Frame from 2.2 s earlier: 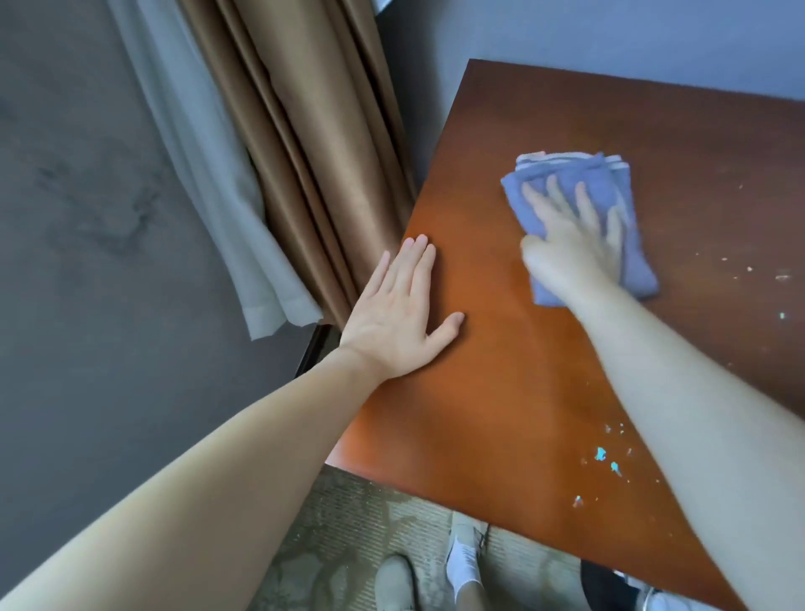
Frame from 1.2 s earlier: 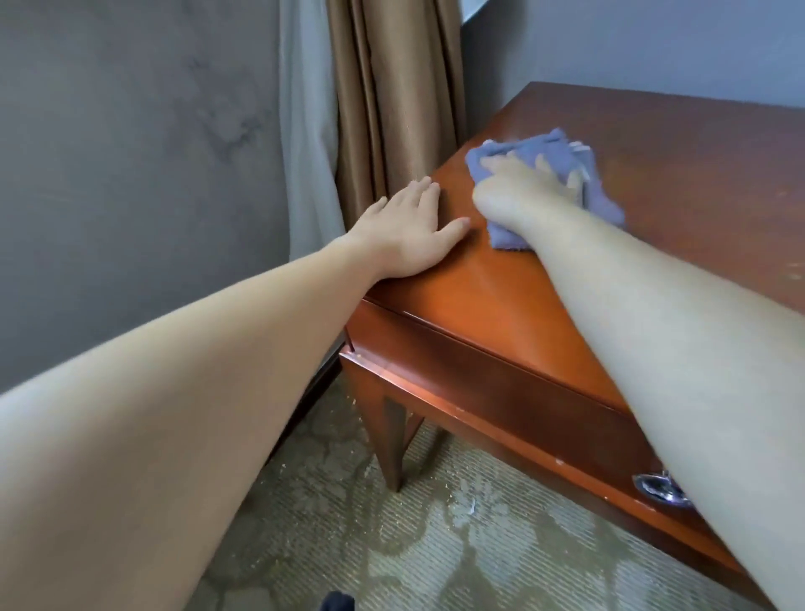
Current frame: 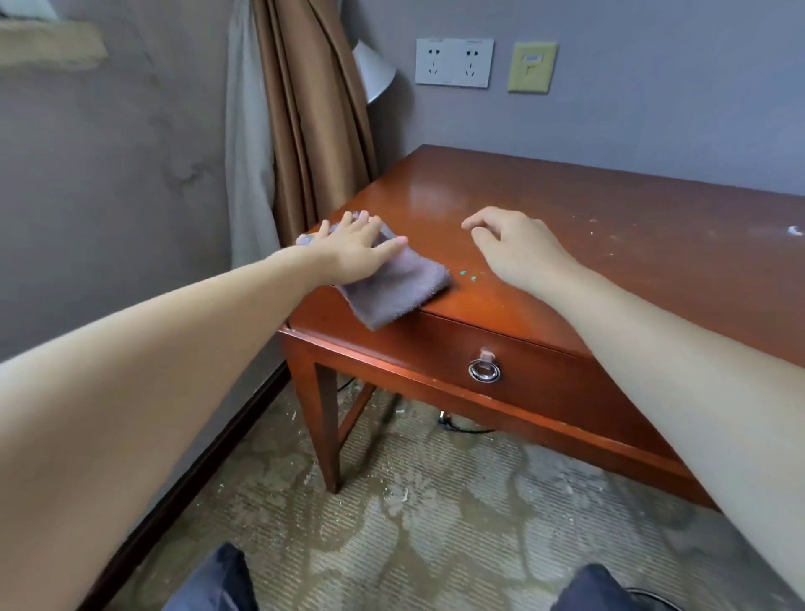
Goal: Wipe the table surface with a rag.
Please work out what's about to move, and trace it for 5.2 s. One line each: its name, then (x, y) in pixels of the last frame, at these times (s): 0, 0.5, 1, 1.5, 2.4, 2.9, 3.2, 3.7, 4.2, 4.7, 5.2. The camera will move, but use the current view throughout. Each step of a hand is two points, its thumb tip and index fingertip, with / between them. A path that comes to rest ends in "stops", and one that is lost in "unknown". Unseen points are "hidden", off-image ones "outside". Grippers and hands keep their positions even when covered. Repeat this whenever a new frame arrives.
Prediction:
folded purple-blue rag: (384, 275) (479, 305) (514, 254) (535, 295) (565, 210) (570, 176) (573, 174) (592, 222) (620, 282) (645, 365) (593, 303)
left hand: (398, 244)/(379, 224) (540, 301)/(500, 253) (577, 255)/(536, 209) (611, 314)/(559, 263) (613, 213)/(582, 187) (611, 179)/(583, 162) (617, 178)/(587, 162) (639, 231)/(616, 204) (694, 297)/(659, 248) (597, 334)/(587, 284) (493, 364)/(485, 264)
right hand: (481, 226)/(460, 227) (615, 291)/(593, 267) (621, 284)/(604, 260) (676, 300)/(653, 282) (654, 207)/(660, 197) (653, 199)/(658, 191) (655, 197)/(658, 190) (651, 204)/(643, 200) (682, 251)/(658, 235) (663, 322)/(650, 281) (580, 279)/(604, 255)

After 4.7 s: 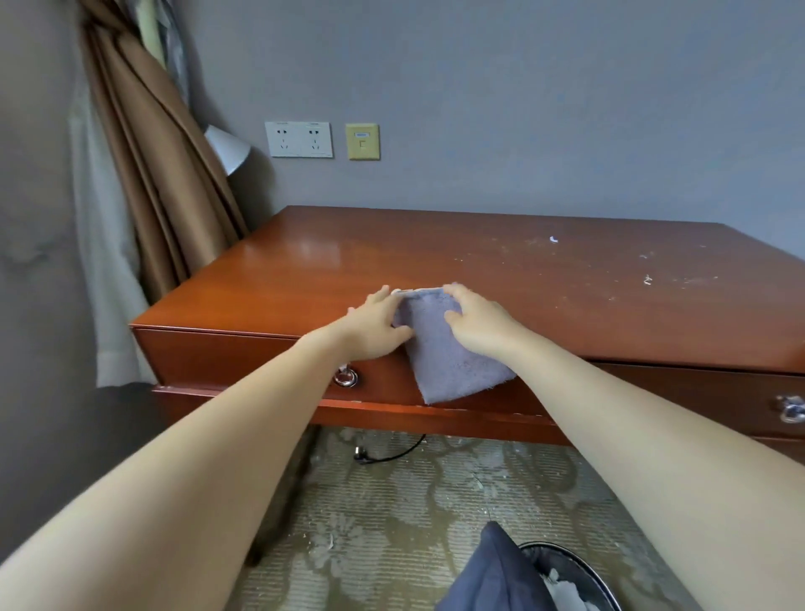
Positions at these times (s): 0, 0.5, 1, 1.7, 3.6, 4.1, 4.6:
folded purple-blue rag: (450, 343) (420, 308) (386, 329) (476, 291) hidden hidden (387, 247)
left hand: (411, 327)/(404, 294) (349, 369)/(334, 293) (351, 361)/(339, 294) (419, 294)/(409, 270) (388, 218)/(380, 205) unknown
right hand: (451, 309)/(443, 283) (404, 292)/(422, 272) (371, 309)/(365, 289) (446, 275)/(478, 260) unknown

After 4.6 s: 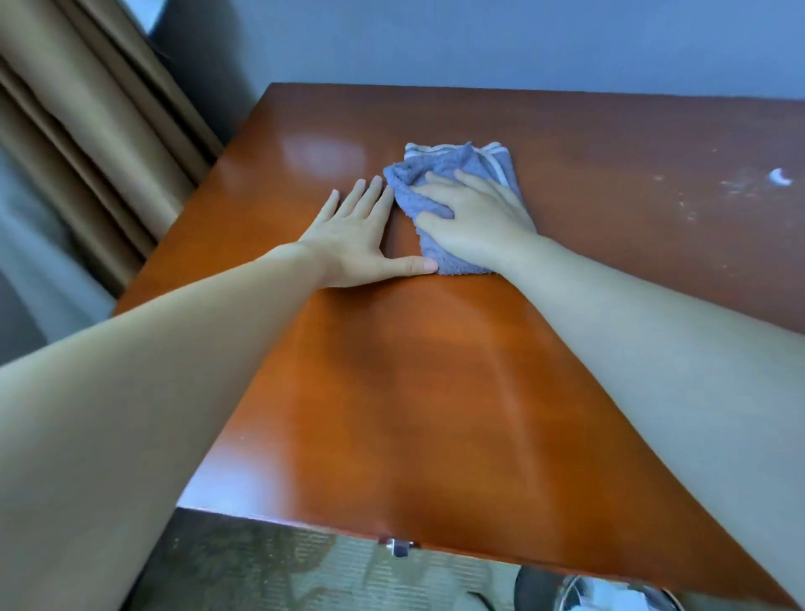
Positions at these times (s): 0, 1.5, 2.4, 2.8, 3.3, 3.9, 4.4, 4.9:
folded purple-blue rag: (458, 205) outside (661, 181) (695, 301) (733, 532) (643, 474) (546, 516) (704, 353)
left hand: (437, 265)/(393, 177) (758, 444)/(710, 349) (635, 215)/(605, 159) (605, 297)/(596, 239) (612, 503)/(600, 410) (428, 531)/(403, 415) (409, 516)/(409, 432) (556, 380)/(517, 302)
right hand: (416, 212)/(415, 189) outside (635, 170)/(616, 191) (680, 282)/(635, 256) (714, 536)/(635, 453) (572, 471)/(606, 390) (500, 533)/(493, 428) (689, 341)/(722, 295)

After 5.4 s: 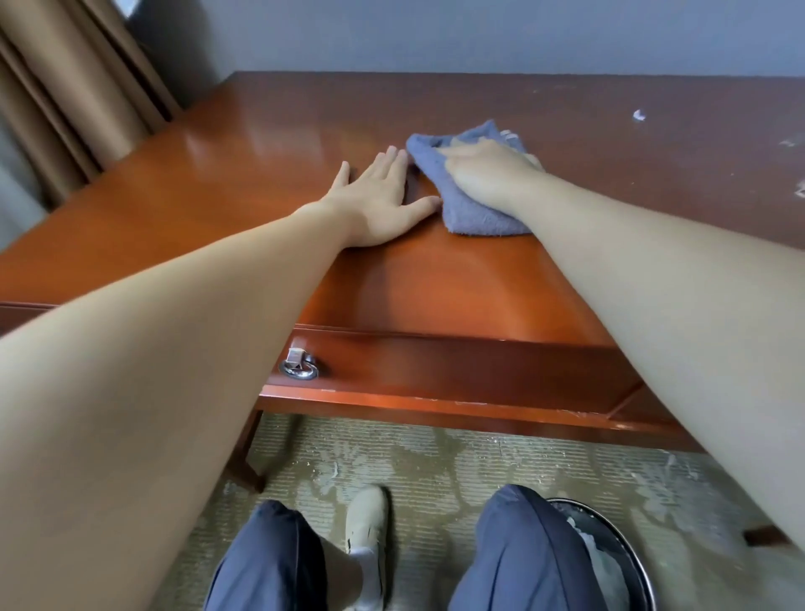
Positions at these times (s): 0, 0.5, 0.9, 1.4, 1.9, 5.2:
folded purple-blue rag: (475, 179) (487, 281) (509, 242) (358, 228) (464, 311) hidden
left hand: (433, 198)/(404, 149) (402, 282)/(388, 227) (338, 282)/(293, 217) (324, 294)/(265, 202) (431, 400)/(381, 233) unknown
right hand: (458, 147)/(431, 161) (459, 255)/(419, 227) (476, 220)/(477, 191) (289, 211)/(320, 248) (412, 300)/(392, 251) unknown

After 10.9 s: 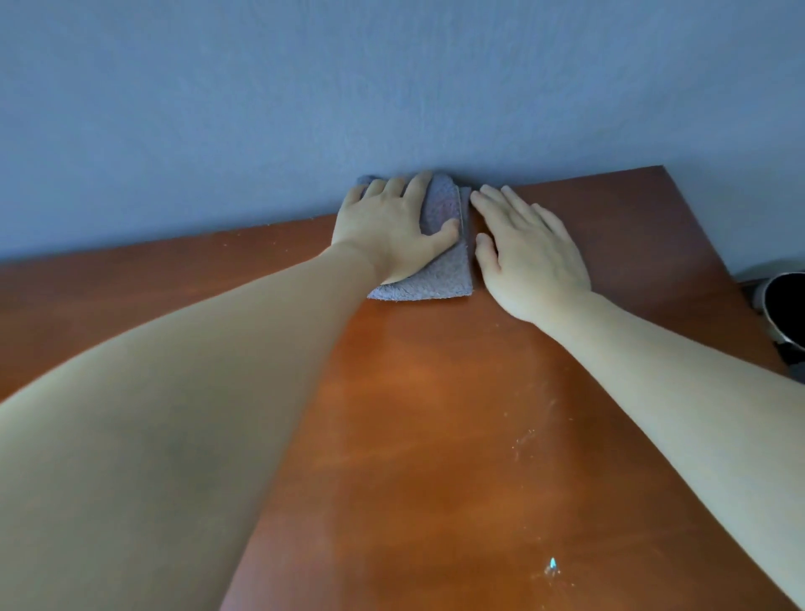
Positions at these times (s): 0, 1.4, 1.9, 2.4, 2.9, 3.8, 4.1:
folded purple-blue rag: (418, 239) outside (627, 464) (582, 244) (527, 242) (403, 241) (288, 253)
left hand: (453, 220)/(424, 169) (429, 598)/(416, 499) (471, 366)/(450, 287) (439, 279)/(394, 210) (366, 292)/(316, 207) (238, 324)/(162, 238) (235, 326)/(166, 237)
right hand: (486, 230)/(480, 185) outside/(517, 540) (568, 419)/(621, 368) (530, 214)/(580, 182) (481, 221)/(486, 174) (345, 228)/(342, 185) (219, 247)/(214, 204)

